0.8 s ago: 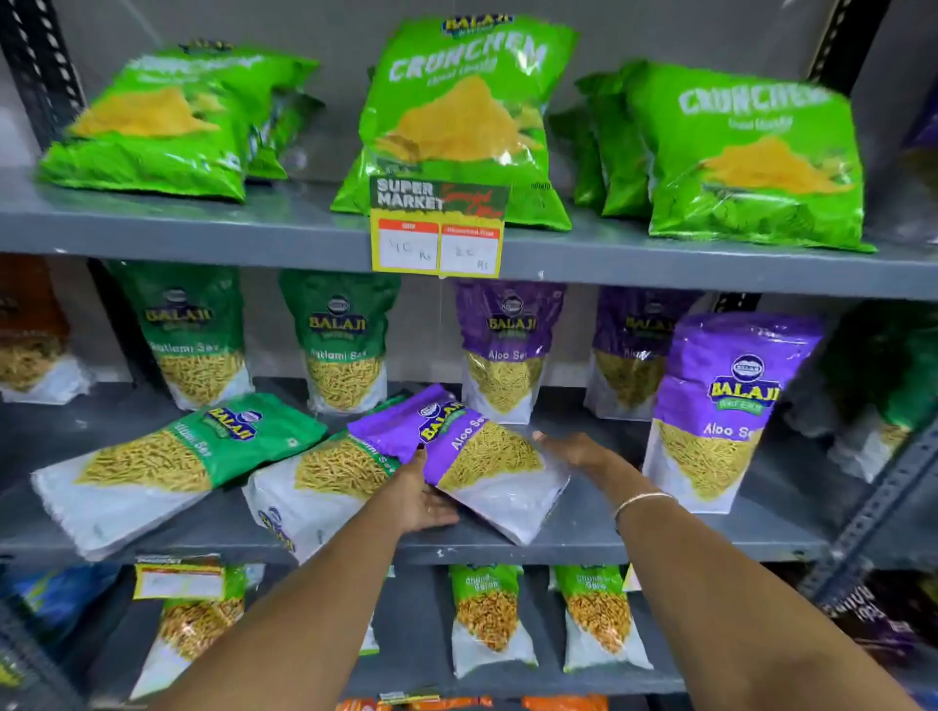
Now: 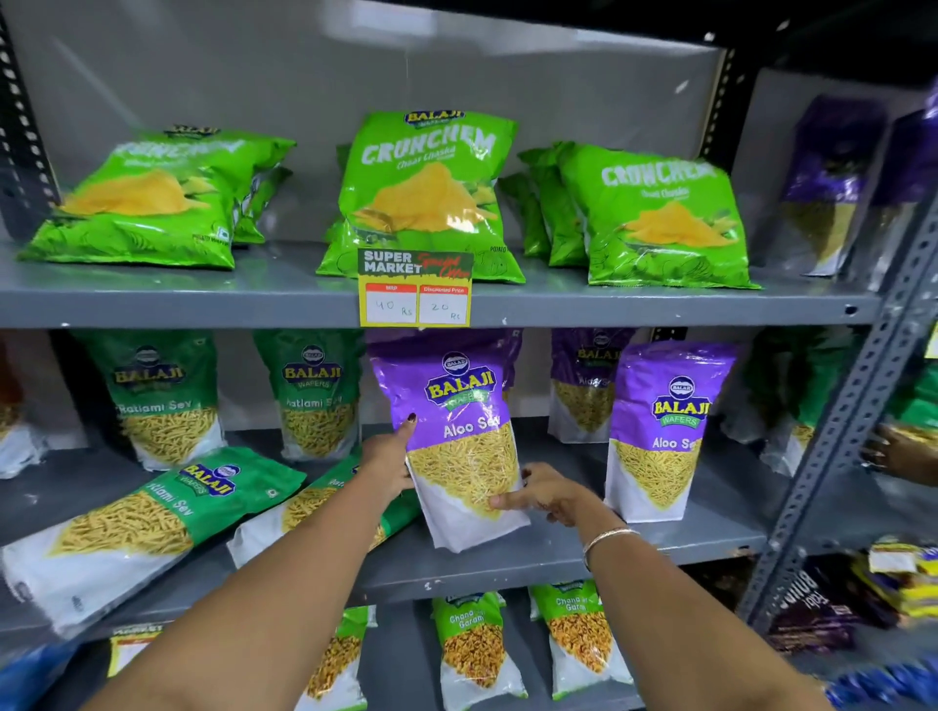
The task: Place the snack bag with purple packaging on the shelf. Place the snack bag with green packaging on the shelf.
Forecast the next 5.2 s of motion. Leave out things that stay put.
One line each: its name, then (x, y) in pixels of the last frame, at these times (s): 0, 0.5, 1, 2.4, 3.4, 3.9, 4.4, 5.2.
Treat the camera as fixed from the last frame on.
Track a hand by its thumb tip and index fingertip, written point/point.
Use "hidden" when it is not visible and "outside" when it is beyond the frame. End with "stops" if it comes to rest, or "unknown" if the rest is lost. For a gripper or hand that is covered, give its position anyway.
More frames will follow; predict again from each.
purple Aloo Sev snack bag: (454, 432) (500, 426) (522, 432) stops
green Ratlami Sev snack bag: (311, 510) (311, 510) (311, 510) (326, 440) (351, 445) (346, 440) (334, 446) (334, 446)
green Ratlami Sev snack bag: (147, 531) (147, 531) (147, 531) (147, 531) (147, 531) (147, 531) (166, 530) (153, 468)
left hand: (418, 415)/(411, 433) (467, 414)/(465, 425) (485, 432)/(481, 442) (289, 519)/(294, 482) (320, 536)/(302, 498) (297, 530)/(275, 482) (59, 518)/(50, 512) (55, 557)/(73, 525)
right hand: (500, 503)/(506, 482) (516, 505)/(540, 478) (525, 518)/(553, 490) (329, 525)/(330, 493) (373, 513)/(382, 489) (352, 529)/(390, 486) (189, 538)/(202, 554) (86, 558)/(141, 526)

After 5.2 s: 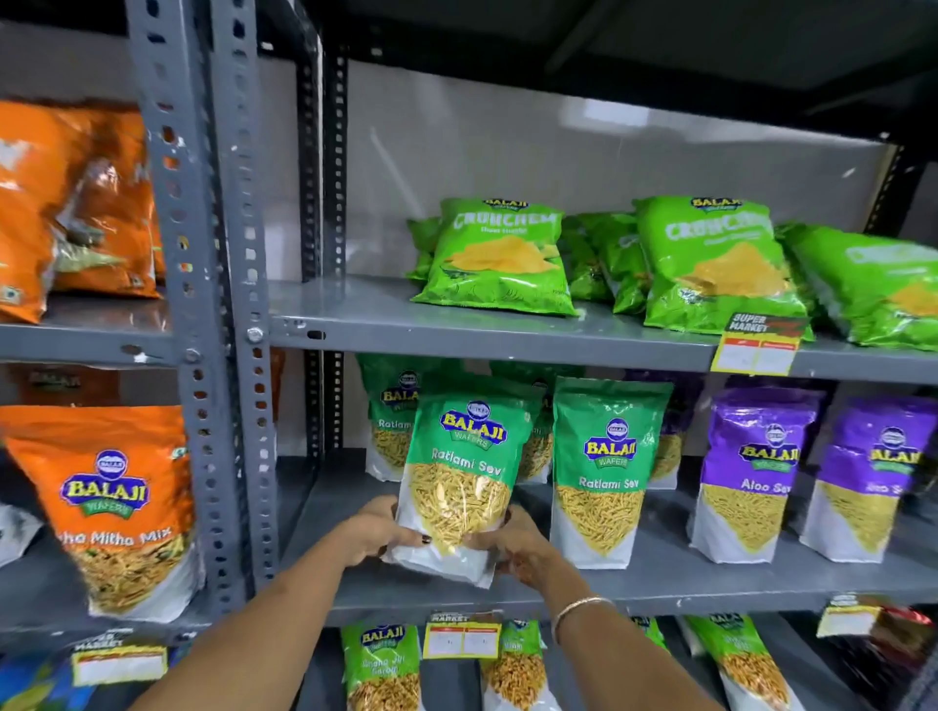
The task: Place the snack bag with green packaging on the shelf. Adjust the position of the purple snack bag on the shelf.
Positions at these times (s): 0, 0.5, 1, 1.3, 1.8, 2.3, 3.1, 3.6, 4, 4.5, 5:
purple Aloo Sev snack bag: (752, 474) (752, 474) (752, 474) (752, 474) (752, 474) (752, 474) (752, 474) (752, 474) (752, 474) (735, 471) (728, 473)
green Ratlami Sev snack bag: (604, 471) (604, 471) (604, 471) (604, 471) (604, 471) (604, 471) (593, 471) (566, 473) (561, 475) stops
green Ratlami Sev snack bag: (462, 476) (462, 459) (433, 485) (438, 478) (413, 479) (393, 480) stops
left hand: (425, 545)/(414, 520) (435, 542)/(409, 498) (417, 567)/(391, 532) (416, 572)/(395, 535) (383, 571)/(364, 546) (414, 566)/(397, 581) (570, 540)/(562, 535) (546, 544)/(534, 540) (560, 541)/(504, 500) (713, 519)/(670, 486) (715, 526)/(686, 520)
right hand: (454, 548)/(469, 525) (470, 533)/(489, 487) (449, 559)/(468, 517) (447, 562)/(471, 527) (425, 560)/(444, 533) (540, 551)/(566, 535) (608, 549)/(621, 536) (587, 547)/(599, 534) (620, 543)/(637, 523) (758, 533)/(799, 519) (749, 544)/(760, 532)

